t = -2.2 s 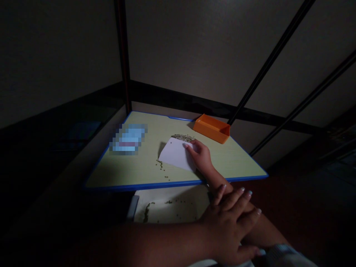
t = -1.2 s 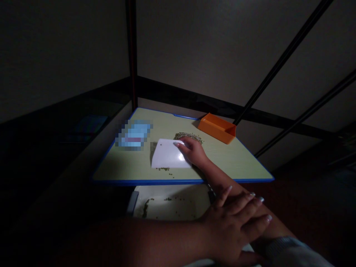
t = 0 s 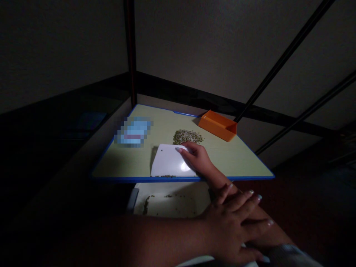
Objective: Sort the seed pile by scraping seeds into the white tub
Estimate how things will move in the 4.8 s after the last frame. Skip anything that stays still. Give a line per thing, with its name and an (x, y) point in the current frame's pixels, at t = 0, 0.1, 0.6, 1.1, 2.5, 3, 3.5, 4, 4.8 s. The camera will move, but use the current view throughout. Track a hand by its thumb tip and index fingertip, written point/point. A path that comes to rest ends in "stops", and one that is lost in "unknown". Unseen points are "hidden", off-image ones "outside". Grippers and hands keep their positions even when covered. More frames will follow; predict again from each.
white plastic scraper: (172, 161) (172, 161) (172, 161) (175, 161) (190, 149) (216, 149) (196, 151) (191, 152) (204, 154)
pile of green and pale seeds: (187, 137) (188, 137) (188, 137) (188, 137) (178, 135) (185, 143) (180, 142) (178, 140) (182, 145)
left hand: (268, 265)/(273, 221) (268, 264)/(272, 219) (266, 264)/(271, 218) (266, 263)/(268, 217) (265, 257)/(267, 212) (263, 255)/(260, 210) stops
right hand: (178, 149)/(177, 149) (179, 149)/(178, 149) (179, 149)/(178, 148) (181, 149)/(180, 149) (198, 139)/(198, 140) (224, 140)/(225, 144) (203, 141)/(204, 144) (199, 142)/(200, 145) (213, 145)/(213, 147)

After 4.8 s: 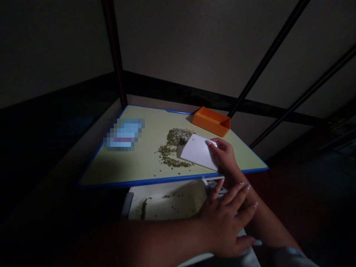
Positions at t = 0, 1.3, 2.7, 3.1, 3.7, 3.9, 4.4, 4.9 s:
white plastic scraper: (199, 151) (190, 156) (184, 156) stops
pile of green and pale seeds: (176, 145) (175, 140) (176, 137) stops
right hand: (207, 143)/(208, 144) (197, 147)/(198, 147) (192, 146)/(193, 147) (194, 145)/(195, 147) (194, 145)/(195, 147) stops

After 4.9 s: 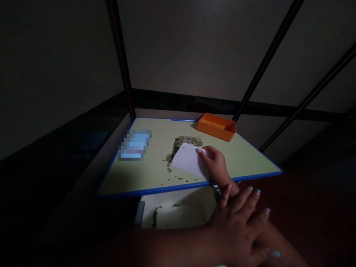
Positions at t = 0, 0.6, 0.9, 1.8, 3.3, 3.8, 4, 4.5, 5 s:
white plastic scraper: (190, 161) (189, 160) (186, 158) (175, 159) (181, 163) (218, 148) (225, 149) (202, 155) (188, 157)
left hand: (279, 259)/(270, 209) (278, 257)/(269, 209) (278, 256)/(270, 208) (284, 263)/(278, 211) outside/(277, 217) (276, 265)/(273, 215) (274, 265)/(272, 215) (277, 263)/(274, 214) unknown
right hand: (198, 150)/(199, 152) (198, 150)/(198, 152) (194, 149)/(195, 151) (180, 149)/(180, 148) (188, 151)/(187, 151) (227, 140)/(227, 142) (232, 140)/(233, 145) (209, 146)/(209, 149) (196, 146)/(197, 150)

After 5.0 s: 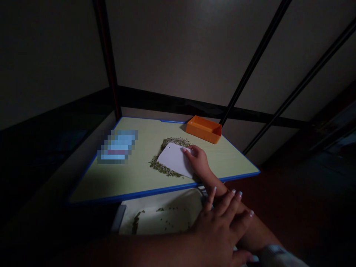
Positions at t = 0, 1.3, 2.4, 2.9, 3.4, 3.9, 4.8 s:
white plastic scraper: (176, 159) (188, 162) (185, 164) (185, 165) (184, 165) (184, 166) (181, 165)
pile of green and pale seeds: (170, 143) (168, 153) (168, 152) (168, 152) (167, 153) (167, 153) (167, 149)
right hand: (183, 148)/(185, 152) (195, 153)/(197, 155) (193, 154)/(194, 156) (192, 155)/(194, 157) (191, 155)/(192, 157) (190, 155)/(192, 157) (188, 155)/(189, 157)

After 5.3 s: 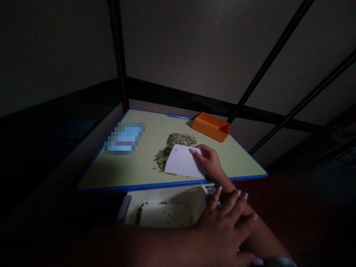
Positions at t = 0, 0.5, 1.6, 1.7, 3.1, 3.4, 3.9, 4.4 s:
white plastic scraper: (184, 161) (184, 160) (182, 160) (181, 160) (176, 160) stops
right hand: (192, 151)/(193, 153) (192, 150)/(194, 152) (190, 150)/(191, 152) (189, 149)/(191, 152) (184, 149)/(186, 152) stops

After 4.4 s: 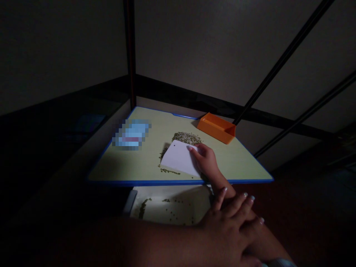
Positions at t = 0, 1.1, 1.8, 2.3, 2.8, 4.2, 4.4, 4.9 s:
white plastic scraper: (180, 158) (175, 164) (177, 161) (172, 163) (176, 159) (175, 153) (188, 146) (207, 148)
left hand: outside/(264, 217) outside/(264, 219) outside/(264, 220) outside/(267, 220) outside/(266, 220) outside/(280, 236) outside/(276, 231) outside/(271, 228)
right hand: (189, 147)/(191, 150) (181, 152)/(180, 152) (185, 150)/(184, 151) (177, 151)/(176, 150) (183, 149)/(183, 149) (184, 161)/(184, 165) (197, 150)/(199, 156) (215, 140)/(216, 143)

